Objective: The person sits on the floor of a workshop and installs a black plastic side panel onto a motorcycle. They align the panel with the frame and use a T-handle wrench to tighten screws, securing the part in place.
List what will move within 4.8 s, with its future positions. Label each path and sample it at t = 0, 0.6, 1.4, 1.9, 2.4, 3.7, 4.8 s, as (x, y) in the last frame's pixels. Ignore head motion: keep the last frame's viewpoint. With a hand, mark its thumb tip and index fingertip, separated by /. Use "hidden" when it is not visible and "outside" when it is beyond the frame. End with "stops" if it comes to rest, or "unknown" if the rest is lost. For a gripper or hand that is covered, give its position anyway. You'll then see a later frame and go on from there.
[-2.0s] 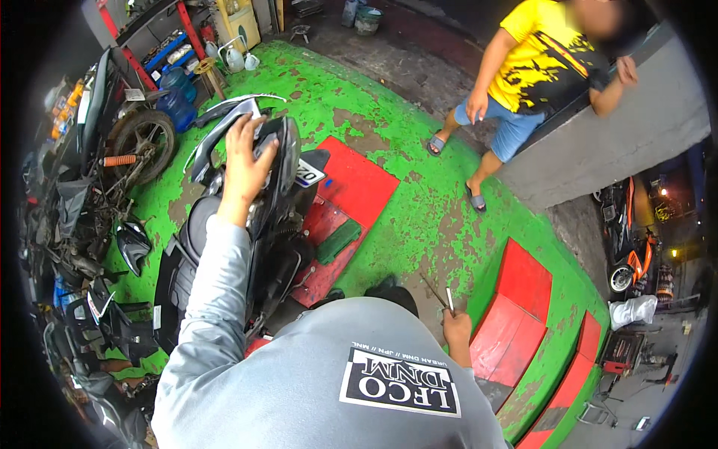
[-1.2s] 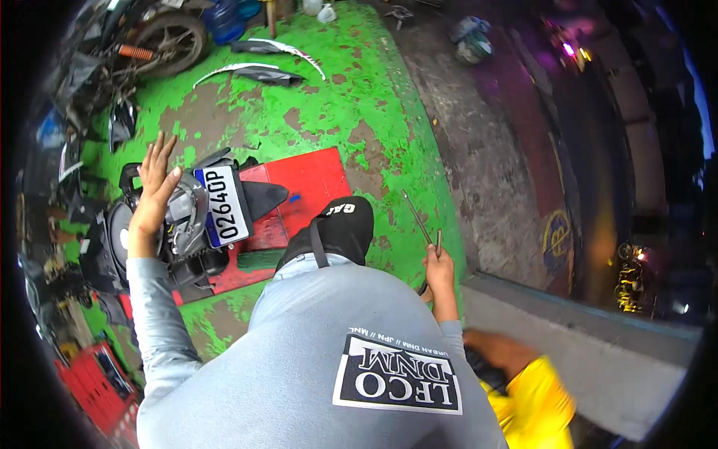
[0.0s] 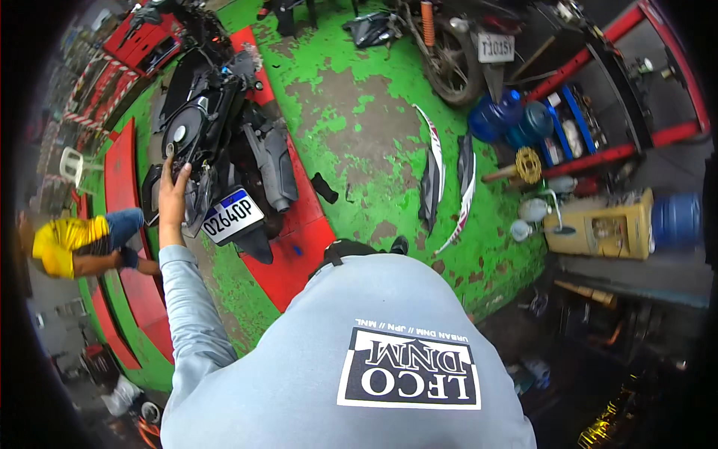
metal T-handle wrench: hidden (430, 131) (296, 16) (256, 45) (247, 56) (246, 64) (249, 62)
left hand: (185, 166)/(172, 154) (168, 184)/(166, 185) (295, 124)/(297, 133) (321, 126)/(327, 136) (312, 93)/(315, 103) (276, 80)/(274, 88) (253, 66)/(248, 66)
right hand: (453, 306)/(456, 313) (435, 131)/(440, 139) (301, 12)/(305, 12) (258, 40)/(259, 40) (245, 50)/(246, 54) (237, 66)/(258, 70) (248, 57)/(244, 60)

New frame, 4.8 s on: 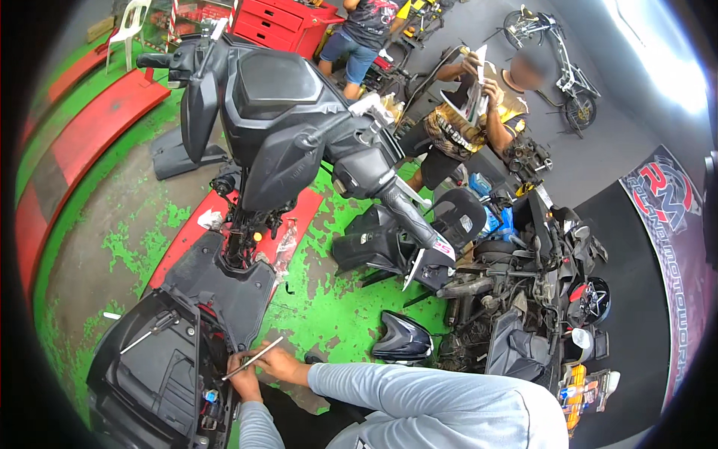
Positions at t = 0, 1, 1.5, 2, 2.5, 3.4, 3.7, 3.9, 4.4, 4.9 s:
metal T-handle wrench: (251, 360) (226, 326) (237, 340) (238, 351) (234, 343) (229, 337) (239, 337) (233, 336) (237, 341) (234, 333)
left hand: (252, 362)/(247, 356) (241, 342)/(233, 340) (244, 350)/(240, 344) (243, 348)/(236, 342) stops
right hand: (256, 363)/(249, 354) (231, 346)/(238, 337) (243, 352)/(234, 349) (257, 368)/(242, 356) (244, 354)/(226, 349) (235, 360)/(246, 337) (255, 354)/(238, 347) (227, 348)/(245, 335) (227, 348)/(252, 346) (229, 349)/(239, 330)

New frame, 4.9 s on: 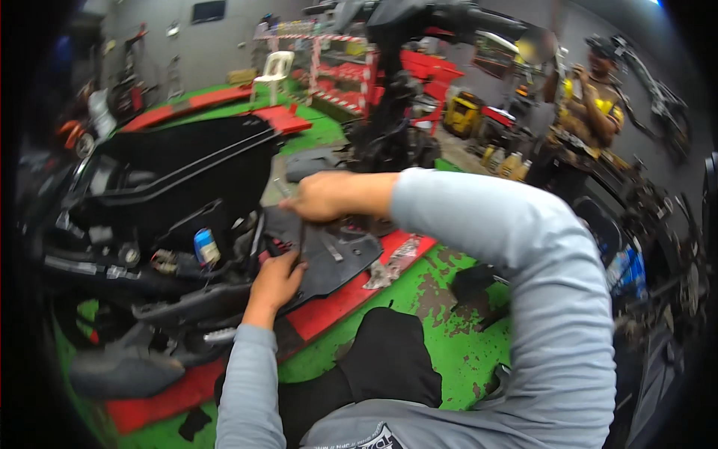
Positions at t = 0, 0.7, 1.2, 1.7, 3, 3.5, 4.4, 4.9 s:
metal T-handle wrench: (303, 228) (315, 224) (312, 226) (299, 216) (364, 182) (378, 191) stops
left hand: (304, 265)/(299, 260) (311, 264)/(308, 259) (314, 263)/(311, 259) (289, 194)/(270, 195) (359, 233)/(354, 232) (373, 224)/(368, 219) (373, 227)/(369, 228) (377, 225)/(374, 231)
right hand: (285, 218)/(312, 217) (325, 231)/(309, 207) (303, 224)/(340, 219) (299, 216)/(334, 227) (376, 179)/(380, 172) (390, 186)/(383, 179) (385, 173)/(373, 161) (370, 179)/(394, 187)

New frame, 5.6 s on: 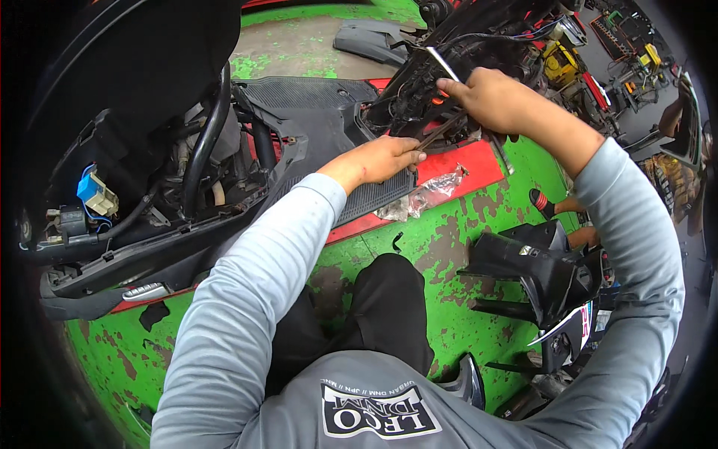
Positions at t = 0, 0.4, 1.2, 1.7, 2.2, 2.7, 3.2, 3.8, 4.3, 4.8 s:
metal T-handle wrench: (455, 118) (449, 108) (451, 105) (438, 115) (453, 115) (444, 101) (433, 118) (445, 120) (452, 117) (445, 112)
left hand: (421, 155)/(414, 162) (415, 153)/(410, 162) (419, 149)/(415, 154) (419, 152)/(416, 156) (419, 155)/(416, 161) (414, 152)/(411, 157) (417, 156)/(411, 151) (422, 160)/(415, 155) (425, 147)/(422, 141) (418, 141)/(421, 133)
right hand: (441, 85)/(468, 99) (486, 111)/(441, 78) (455, 81)/(474, 84) (439, 117)/(476, 100) (482, 114)/(436, 86) (457, 77)/(449, 55) (431, 129)/(473, 105) (444, 96)/(467, 111) (474, 136)/(446, 89) (438, 75)/(468, 88)

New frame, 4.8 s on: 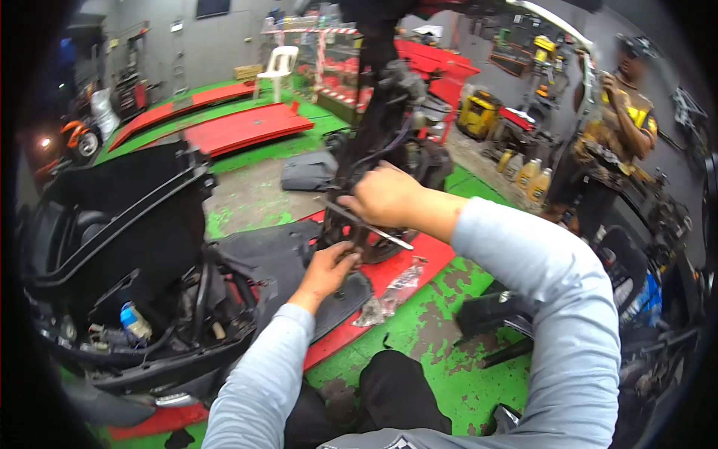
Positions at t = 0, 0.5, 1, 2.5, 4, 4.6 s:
metal T-handle wrench: (365, 228) (341, 238) (351, 233) (339, 230) (358, 242) (362, 240)
left hand: (355, 256)/(357, 249) (358, 261)/(360, 253) (345, 242)/(346, 229) (348, 250)/(346, 242) (333, 227)/(346, 224) (369, 260)/(358, 226)
right hand: (344, 206)/(372, 204) (333, 251)/(372, 235) (347, 218)/(366, 221) (326, 228)/(357, 228) (363, 246)/(363, 215) (363, 231)/(368, 217)

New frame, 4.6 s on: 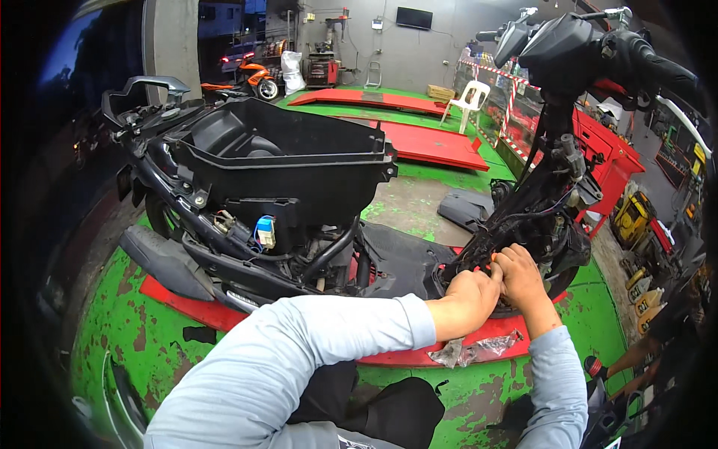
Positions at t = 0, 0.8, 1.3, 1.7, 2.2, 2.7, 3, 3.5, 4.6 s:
metal T-handle wrench: (485, 281) (477, 282) (477, 282) (468, 282) (469, 284) (480, 289) (474, 324) (477, 393) outside
left hand: (480, 301)/(488, 268) (476, 284)/(474, 264) (476, 273)/(474, 264) (469, 271)/(473, 260) (468, 280)/(485, 257) (367, 368)/(378, 345) (363, 377)/(374, 359) (236, 341)/(245, 334) (242, 344)/(249, 344)
right hand: (489, 274)/(499, 265) (482, 272)/(490, 262) (481, 273)/(490, 269) (477, 271)/(487, 271) (471, 269)/(488, 270) (470, 295)/(487, 297) (480, 330)/(491, 329) (476, 399)/(473, 412) outside

